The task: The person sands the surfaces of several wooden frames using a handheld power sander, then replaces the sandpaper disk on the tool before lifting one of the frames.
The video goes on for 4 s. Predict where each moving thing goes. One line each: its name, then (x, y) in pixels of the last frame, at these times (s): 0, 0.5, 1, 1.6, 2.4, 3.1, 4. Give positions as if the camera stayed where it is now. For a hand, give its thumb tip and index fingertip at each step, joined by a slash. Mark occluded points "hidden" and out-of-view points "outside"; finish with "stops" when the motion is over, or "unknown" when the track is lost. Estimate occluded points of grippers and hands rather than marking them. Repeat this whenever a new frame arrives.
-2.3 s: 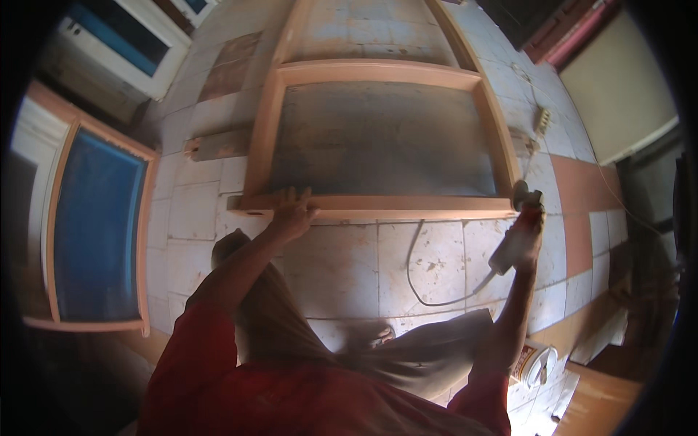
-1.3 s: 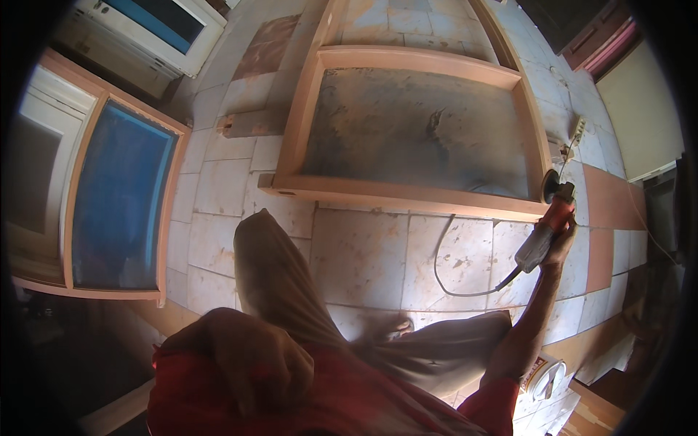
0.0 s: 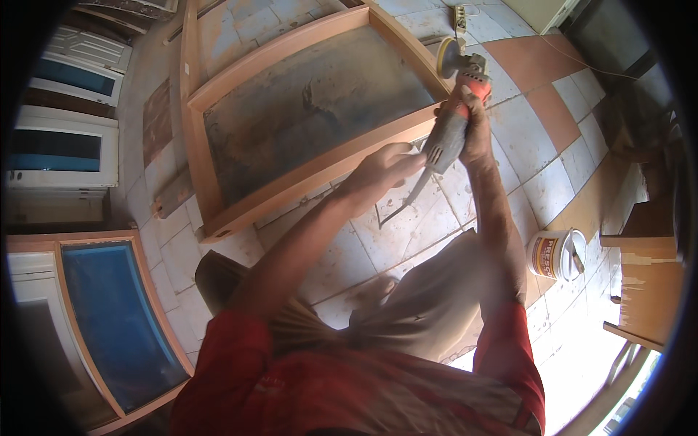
red and grey power sander: (458, 109) (431, 117) (470, 202) (488, 217) (485, 241) (484, 233) (487, 232)
round pink sandpaper disc: (441, 58) (411, 59) (486, 167) (505, 196) (505, 220) (503, 210) (504, 211)
left hand: (419, 161)/(416, 156) (435, 172)/(425, 164) (433, 227)/(424, 199) (306, 188)/(289, 164) stops
right hand: (467, 91)/(449, 99) (437, 116)/(424, 120) (459, 204)/(454, 204) (485, 225)/(475, 221) (468, 248)/(477, 256) (449, 268)/(460, 269) (472, 228)/(479, 237)

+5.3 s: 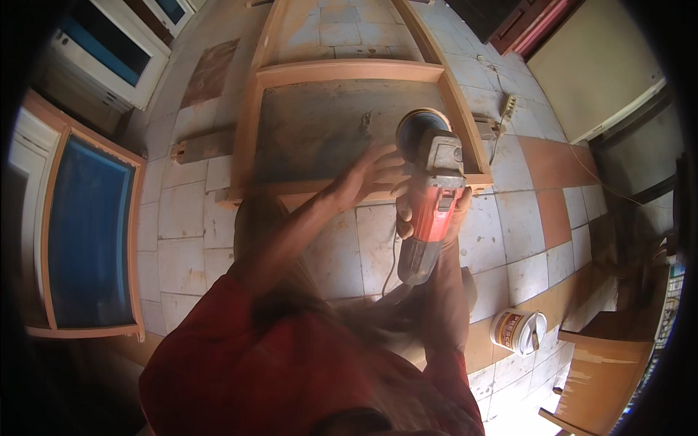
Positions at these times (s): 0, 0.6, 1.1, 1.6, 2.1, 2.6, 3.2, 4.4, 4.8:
red and grey power sander: (434, 202) (382, 187) (356, 187) (357, 194) (399, 187) (424, 165) (426, 165) (424, 167) (430, 168)
round pink sandpaper disc: (421, 125) (358, 126) (327, 137) (322, 142) (298, 128) (339, 121) (331, 138) (376, 164) (374, 158)
left hand: (368, 143)/(394, 150) (343, 114)/(376, 112) (316, 139)/(328, 124) (318, 127)/(319, 134) (290, 117)/(291, 121) (317, 112)/(321, 113) (319, 137)/(318, 122) (365, 165)/(357, 141) (357, 162)/(350, 147)
right hand: (477, 188)/(413, 178) (395, 190)/(375, 184) (344, 214)/(364, 185) (356, 219)/(374, 187) (379, 217)/(399, 184) (412, 173)/(415, 165) (412, 170)/(416, 163) (412, 167)/(413, 159) (422, 166)/(416, 161)

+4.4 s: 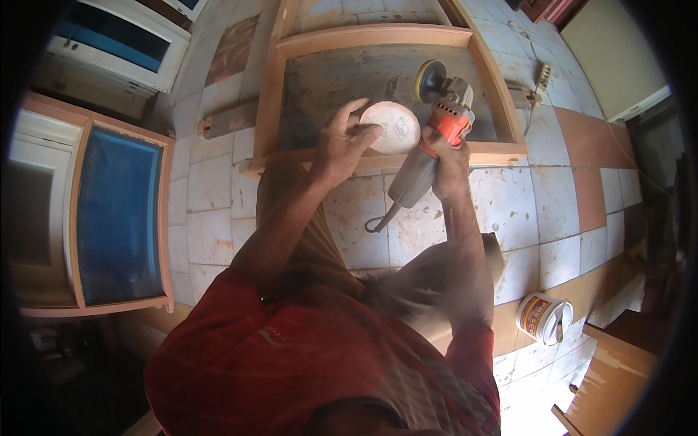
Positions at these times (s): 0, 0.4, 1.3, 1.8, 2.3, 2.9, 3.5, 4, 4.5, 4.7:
red and grey power sander: (442, 131) (447, 131) (446, 132) (440, 134) (436, 133) (446, 134) (446, 134) (426, 132) (414, 144) (408, 144)
round pink sandpaper disc: (389, 128) (388, 122) (395, 127) (389, 129) (384, 137) (372, 135) (368, 132) (338, 121) stops
left hand: (378, 129)/(370, 105) (371, 126)/(364, 112) (375, 130)/(372, 112) (371, 134)/(368, 117) (372, 143)/(371, 129) (363, 148)/(359, 133) (362, 142)/(354, 127) (333, 118)/(336, 104) (301, 109)/(338, 100) (301, 108)/(339, 100)
right hand: (429, 131)/(432, 123) (439, 129)/(434, 125) (448, 128)/(432, 121) (440, 130)/(425, 122) (431, 137)/(420, 125) (447, 132)/(439, 116) (443, 132)/(440, 120) (408, 151)/(418, 135) (392, 165)/(406, 142) (387, 173)/(399, 148)

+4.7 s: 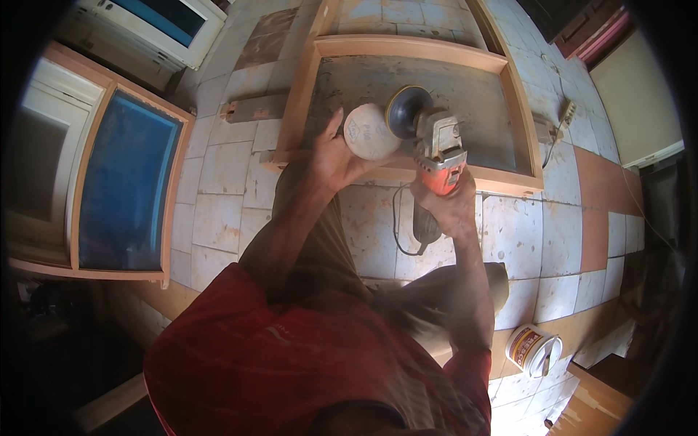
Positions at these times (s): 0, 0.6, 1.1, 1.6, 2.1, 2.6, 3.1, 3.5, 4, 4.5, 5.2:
red and grey power sander: (440, 163) (410, 173) (405, 173) (407, 174) (405, 173) (401, 173) (397, 175) (386, 175) (369, 176) (370, 183) (381, 177)
round pink sandpaper disc: (372, 131) (359, 126) (370, 124) (367, 121) (370, 129) (369, 130) (368, 132) (366, 130) (339, 131) (346, 135) (346, 124)
right hand: (416, 188)/(430, 165) (398, 204)/(414, 172) (394, 205)/(409, 173) (395, 207)/(408, 177) (396, 204)/(411, 174) (395, 205)/(410, 172) (394, 201)/(410, 174) (392, 206)/(410, 171) (379, 217)/(396, 183) (378, 228)/(398, 187) (393, 230)/(411, 188)

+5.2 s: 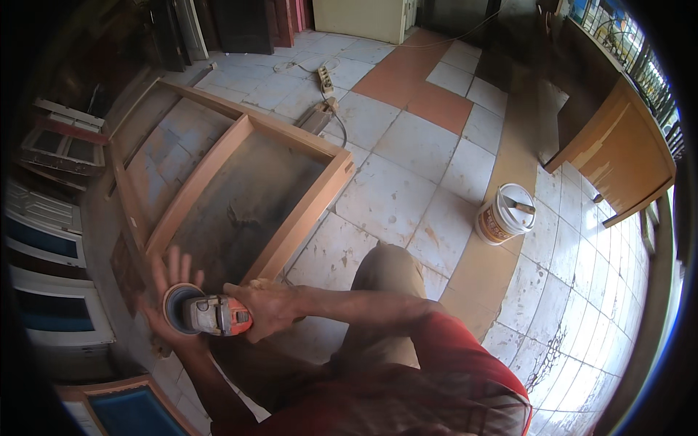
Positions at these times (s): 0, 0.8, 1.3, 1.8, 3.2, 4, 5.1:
red and grey power sander: (215, 315) (330, 180) (431, 165) (432, 223) (429, 240) hidden (425, 256)
round pink sandpaper disc: (180, 306) (297, 148) (417, 129) (427, 189) (440, 223) hidden (428, 230)
left hand: (134, 290)/(157, 249) (278, 296)/(248, 284) (283, 305)/(249, 285) (282, 311)/(251, 283) (283, 311)/(253, 282) (290, 306)/(265, 288) (259, 315)/(249, 306)
right hand: (257, 330)/(237, 299) (327, 177)/(331, 172) (438, 156)/(428, 157) (434, 220)/(424, 222) (415, 233)/(404, 239) (385, 221)/(388, 225) (385, 270)/(386, 264)

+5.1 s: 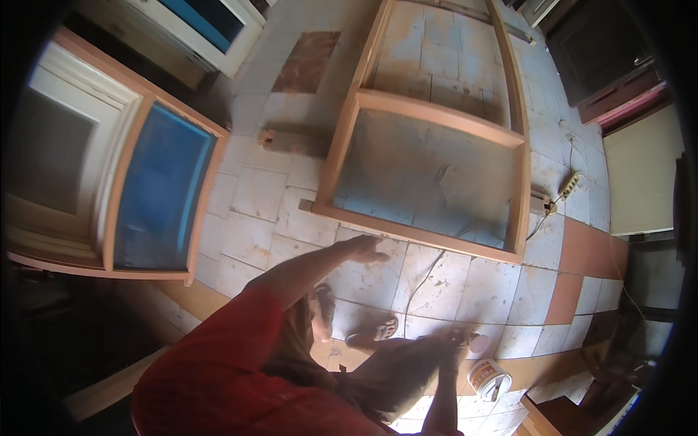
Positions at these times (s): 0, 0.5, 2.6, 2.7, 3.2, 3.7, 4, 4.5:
long wooden frame with dusty glass pane: (441, 114) (441, 114) (441, 114) (441, 114) (441, 114) (441, 114) (417, 114) (448, 90)
left hand: (384, 262)/(378, 239) (207, 337)/(203, 329) outside outside outside (361, 9)/(354, 18) (370, 39)/(374, 40) (374, 16)/(374, 19)
right hand: (448, 332)/(451, 330) (365, 366)/(379, 366) (323, 52)/(323, 55) (340, 51)/(342, 57) (347, 24)/(341, 32) (347, 53)/(345, 54) (355, 72)/(364, 72) (342, 52)/(345, 55)

